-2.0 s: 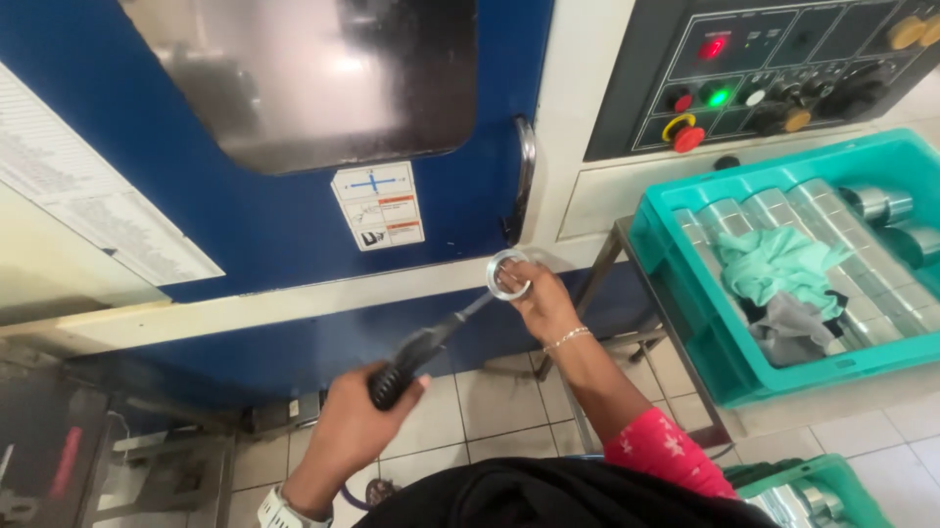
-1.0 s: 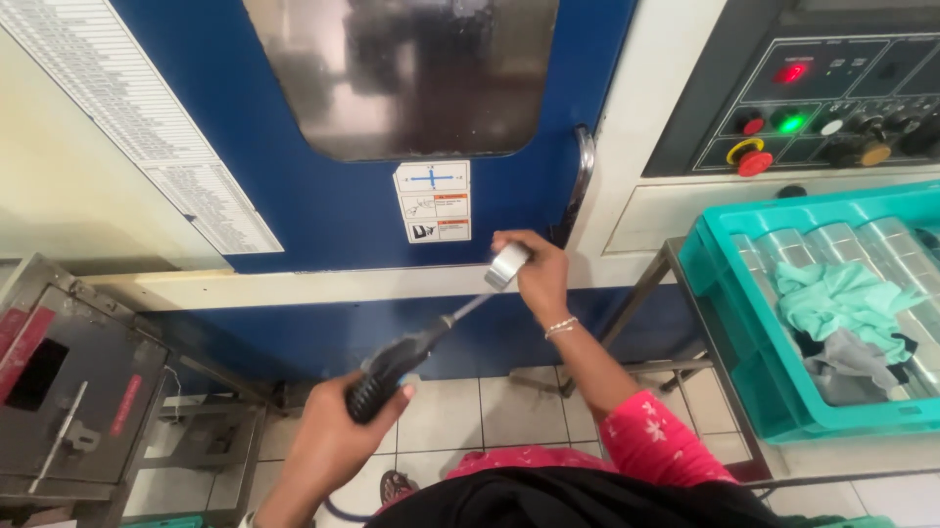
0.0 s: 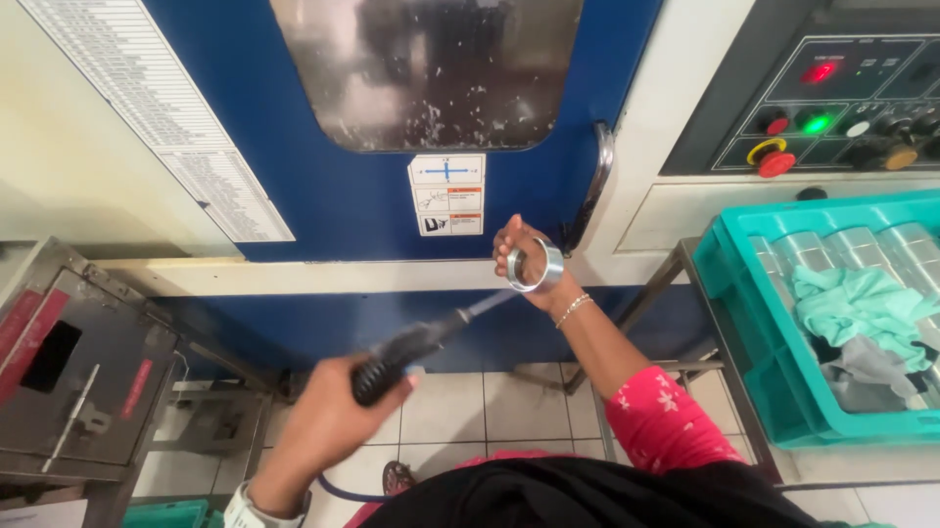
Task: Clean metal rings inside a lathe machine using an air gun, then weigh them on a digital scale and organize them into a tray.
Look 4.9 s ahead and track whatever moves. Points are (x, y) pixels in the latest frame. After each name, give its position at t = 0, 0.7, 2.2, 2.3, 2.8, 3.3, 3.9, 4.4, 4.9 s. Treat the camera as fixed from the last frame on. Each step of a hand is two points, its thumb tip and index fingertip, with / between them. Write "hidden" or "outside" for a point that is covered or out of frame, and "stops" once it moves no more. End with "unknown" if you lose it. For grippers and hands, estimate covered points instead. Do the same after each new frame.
black air gun: (411, 348) (419, 349) (359, 313) (373, 315) (715, 245) (779, 345) hidden hidden hidden
shiny metal ring: (535, 264) (538, 268) (514, 277) (519, 308) (674, 394) (677, 424) (108, 448) outside outside
left hand: (411, 378)/(386, 380) (418, 373)/(396, 368) (359, 342)/(344, 354) (373, 345)/(355, 355) (715, 290)/(717, 279) (714, 410)/(731, 328) (62, 500)/(5, 439) outside outside
right hand: (506, 227)/(514, 247) (513, 220)/(515, 244) (478, 267)/(493, 268) (514, 292)/(514, 279) (704, 391)/(687, 382) (716, 396)/(665, 396) (125, 420)/(108, 430) outside outside

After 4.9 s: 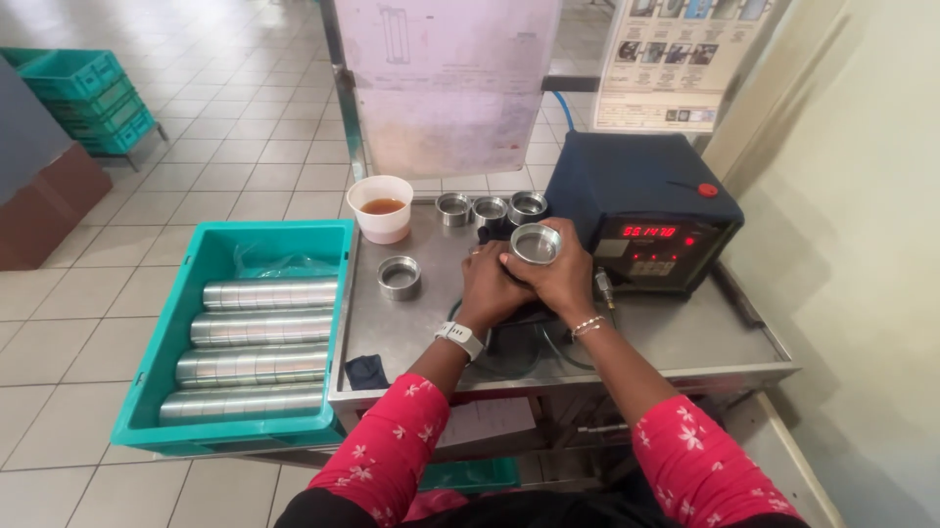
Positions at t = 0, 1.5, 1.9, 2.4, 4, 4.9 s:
left hand: (544, 288)/(520, 250) (550, 291)/(522, 253) (550, 290)/(519, 248) (566, 283)/(523, 234) unknown
right hand: (502, 259)/(539, 228) (559, 238)/(548, 246) (564, 243)/(557, 250) (576, 249)/(570, 261) unknown

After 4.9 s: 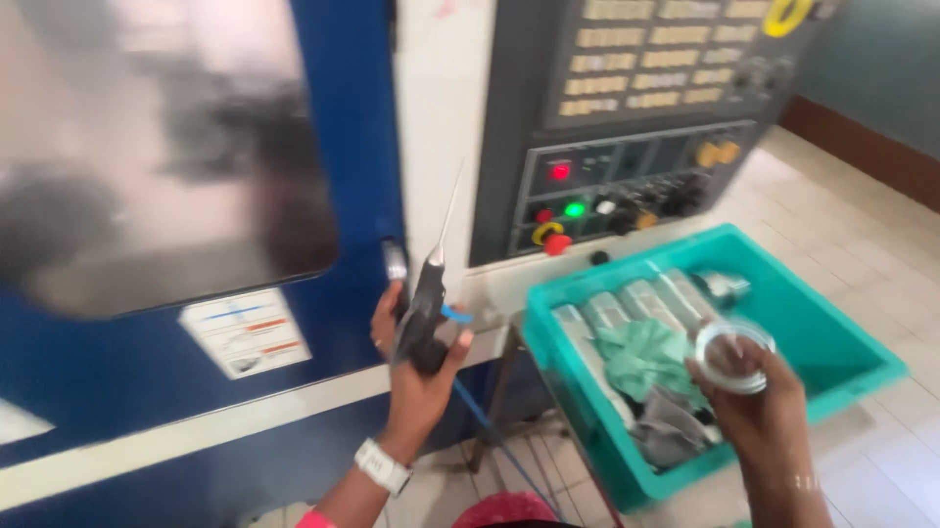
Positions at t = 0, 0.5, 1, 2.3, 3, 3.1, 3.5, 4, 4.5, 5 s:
black air gun: (426, 301) (440, 237) (289, 286) outside outside outside outside outside (97, 279) (131, 231)
shiny metal ring: (734, 355) (682, 371) (618, 380) (197, 216) (151, 208) (126, 195) (106, 181) (127, 171) (205, 258) (214, 250)
blue sliding lathe door with window: (169, 198) (181, 191) outside outside outside stops
left hand: (472, 338)/(435, 300) (454, 281)/(443, 268) (282, 336)/(270, 297) outside outside outside outside outside (102, 312)/(71, 297) (116, 248)/(115, 245)
right hand: (751, 345)/(732, 330) (692, 361)/(678, 349) (645, 378)/(636, 352) (219, 177)/(183, 190) (141, 176)/(144, 193) (121, 161)/(120, 182) (95, 140)/(92, 166) (114, 133)/(103, 159) (181, 229)/(192, 249) (205, 233)/(208, 244)

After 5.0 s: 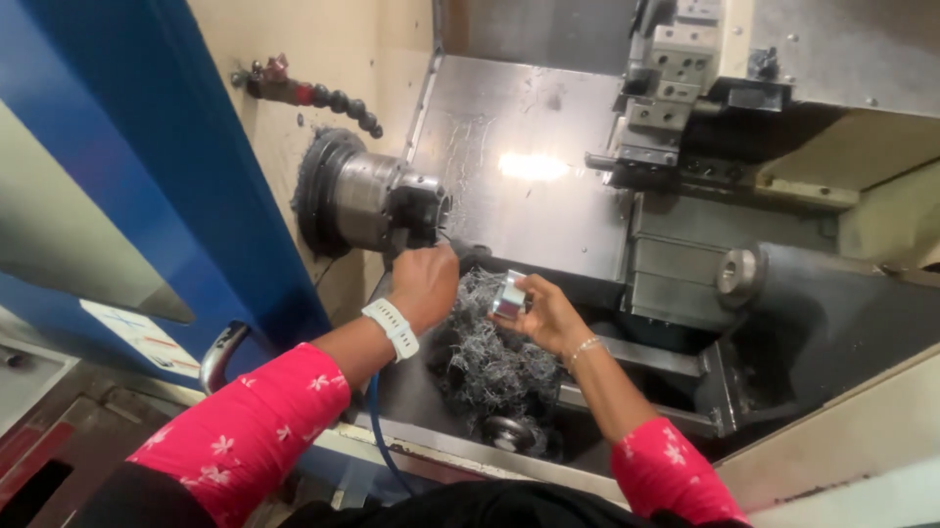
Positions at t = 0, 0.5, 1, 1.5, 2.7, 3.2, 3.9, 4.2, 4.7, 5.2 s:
black air gun: (458, 255) (457, 236) (456, 235) (446, 263) (287, 286) (289, 290) (346, 296) (374, 358) (439, 416) outside
shiny metal ring: (511, 295) (498, 279) (484, 259) (485, 260) (437, 221) (437, 220) (445, 207) hidden hidden hidden
shiny metal ring: hidden hidden hidden hidden hidden hidden (457, 240) (472, 291) (781, 525) outside
blue sliding lathe door with window: (96, 220) (96, 220) (96, 220) (96, 220) (96, 220) (96, 220) (69, 164) (88, 151) (291, 214) (423, 300)
left hand: (441, 267)/(441, 263) (433, 258)/(431, 251) (432, 257)/(431, 249) (435, 285)/(432, 273) (303, 328)/(294, 307) (305, 330)/(297, 295) (353, 337)/(346, 296) (370, 386)/(364, 351) (450, 483)/(432, 436) outside
right hand: (517, 281)/(505, 283) (504, 259)/(489, 276) (489, 236)/(476, 253) (483, 241)/(478, 250) (443, 214)/(444, 215) (440, 215)/(445, 216) (452, 211)/(445, 226) (501, 264)/(476, 281) outside/(807, 487) outside

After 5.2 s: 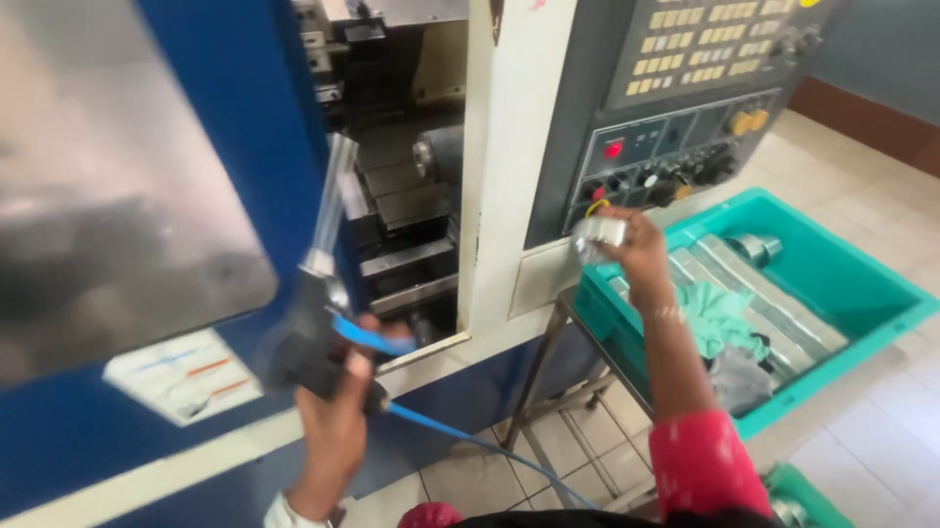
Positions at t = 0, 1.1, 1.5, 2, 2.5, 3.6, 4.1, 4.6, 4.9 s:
black air gun: (314, 326) outside outside outside outside outside outside outside outside
shiny metal ring: (599, 239) (407, 388) (414, 377) (402, 373) (402, 374) (375, 401) (379, 407) (385, 393) (378, 398)
blue sliding lathe door with window: (125, 220) (294, 239) stops
left hand: (347, 359)/(352, 325) outside outside outside outside outside outside outside outside
right hand: (593, 242)/(600, 212) (411, 381)/(407, 381) (410, 372)/(400, 362) (394, 369)/(387, 358) (396, 365)/(398, 362) (362, 387)/(348, 383) (321, 407)/(332, 402) (332, 383)/(348, 383) (323, 381)/(343, 387)

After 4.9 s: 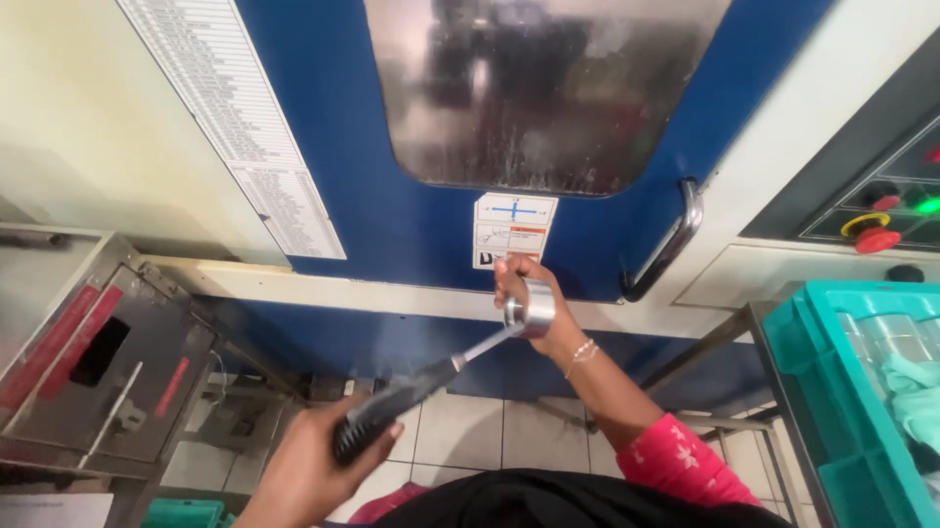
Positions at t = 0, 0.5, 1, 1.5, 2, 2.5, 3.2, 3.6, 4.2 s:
black air gun: (402, 397) (368, 370) (380, 364) (728, 319) (889, 462) hidden hidden hidden hidden
shiny metal ring: (529, 307) (541, 312) (535, 315) (692, 422) (715, 510) (364, 464) outside outside outside
left hand: (397, 423)/(375, 389) (364, 401)/(361, 369) (379, 393)/(360, 370) (739, 360)/(738, 330) (854, 509)/(874, 442) (348, 481)/(348, 419) outside outside outside
right hand: (491, 269)/(503, 283) (518, 263)/(516, 282) (522, 302)/(519, 293) (713, 422)/(688, 401) (757, 488)/(704, 485) (377, 414)/(341, 438) outside outside outside

